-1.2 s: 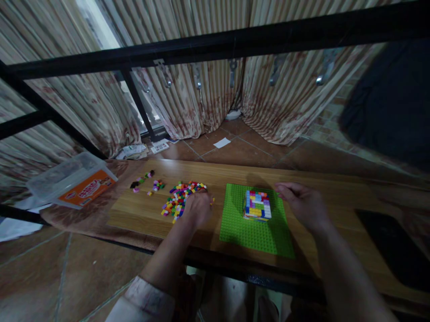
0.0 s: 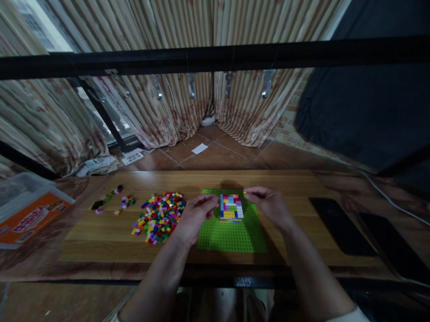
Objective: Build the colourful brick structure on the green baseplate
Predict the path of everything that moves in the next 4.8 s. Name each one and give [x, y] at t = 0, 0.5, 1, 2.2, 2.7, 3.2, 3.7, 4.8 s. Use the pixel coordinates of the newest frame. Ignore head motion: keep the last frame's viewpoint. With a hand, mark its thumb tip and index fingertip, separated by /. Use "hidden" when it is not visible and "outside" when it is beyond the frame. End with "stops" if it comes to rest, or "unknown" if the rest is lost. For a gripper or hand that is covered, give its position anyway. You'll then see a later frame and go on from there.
small green brick: hidden hidden hidden hidden hidden [203, 201] [222, 200] [241, 189]
right hand: [244, 195]/[243, 192] [240, 197]/[238, 196] [239, 197]/[237, 196] [248, 194]/[245, 191] [246, 194]/[244, 192] [232, 193]/[229, 191] [221, 205]/[221, 200] [241, 193]/[240, 191]

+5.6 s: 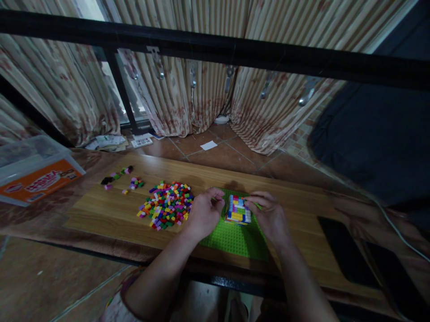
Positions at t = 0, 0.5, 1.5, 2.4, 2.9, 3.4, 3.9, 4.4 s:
right hand: [247, 202]/[243, 201] [245, 203]/[245, 198] [243, 200]/[243, 197] [253, 192]/[250, 191] [249, 202]/[249, 204] [249, 202]/[246, 205] [249, 202]/[246, 204] [249, 203]/[244, 203]

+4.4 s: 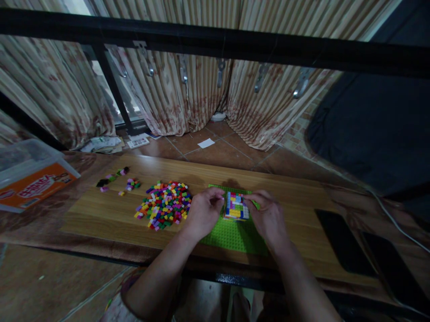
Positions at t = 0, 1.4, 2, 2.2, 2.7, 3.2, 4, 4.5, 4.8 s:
small purple brick: hidden hidden hidden hidden hidden [234, 202] [244, 199] [243, 198] hidden
left hand: [223, 201]/[227, 197] [224, 207]/[235, 200] [224, 207]/[234, 199] [224, 207]/[234, 200] [226, 203]/[230, 193] [234, 205]/[236, 190] [228, 205]/[228, 196] stops
right hand: [246, 199]/[242, 199] [245, 204]/[238, 198] [243, 193]/[237, 192] [241, 195]/[236, 195] [247, 193]/[244, 189] [237, 203]/[234, 203] [245, 201]/[245, 200] [243, 200]/[245, 197] [244, 200]/[245, 195]

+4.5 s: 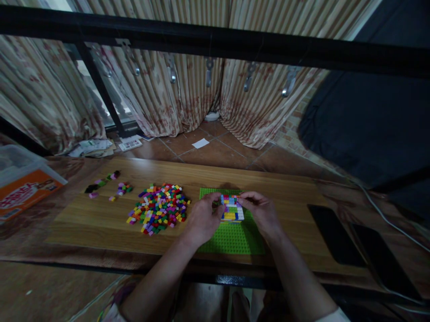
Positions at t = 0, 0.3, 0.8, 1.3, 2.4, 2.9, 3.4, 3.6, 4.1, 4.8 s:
small yellow brick: hidden hidden hidden hidden hidden [227, 201] [253, 194] [245, 199] [244, 198] [242, 197]
left hand: [223, 206]/[224, 197] [223, 207]/[224, 198] [226, 209]/[225, 196] [231, 221]/[224, 195] [188, 202]/[194, 203] [229, 203]/[227, 204] [221, 197]/[223, 197] [222, 200]/[223, 197] [224, 203]/[226, 201] [226, 203]/[227, 202]
right hand: [238, 200]/[240, 197] [238, 200]/[240, 194] [241, 198]/[239, 194] [244, 191]/[237, 186] [256, 187]/[251, 186] [228, 206]/[226, 202] [254, 196]/[250, 196] [247, 199]/[245, 199] [243, 200]/[243, 200] [242, 200]/[242, 195]

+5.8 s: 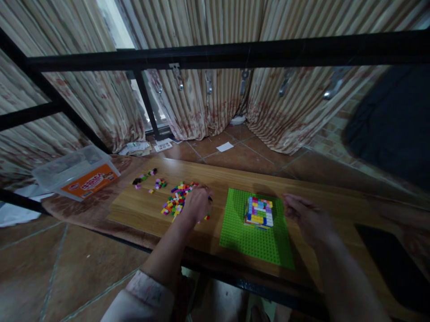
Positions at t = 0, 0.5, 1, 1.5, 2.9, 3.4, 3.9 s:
small black brick: hidden hidden [245, 200] [256, 205] [268, 204] [257, 205] [256, 205]
left hand: [209, 200]/[216, 199] [209, 197]/[213, 200] [247, 201]/[246, 198] [256, 205]/[255, 201] [246, 207]/[251, 204] stops
right hand: [286, 198]/[286, 197] [285, 198]/[284, 196] [270, 200]/[269, 194] [255, 211]/[253, 204] [272, 207]/[265, 202] [261, 209]/[255, 207] [259, 207]/[253, 209]

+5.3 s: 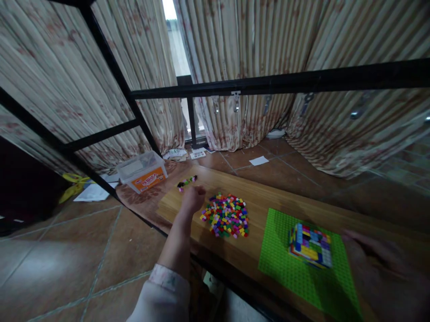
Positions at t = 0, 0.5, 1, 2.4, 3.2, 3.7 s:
small black brick: hidden hidden hidden [302, 225] [322, 242] [306, 234]
left hand: [203, 196]/[206, 195] [231, 198]/[234, 198] [236, 207]/[242, 206] [305, 227]/[303, 224] [294, 226]/[296, 224] [298, 232]/[301, 231]

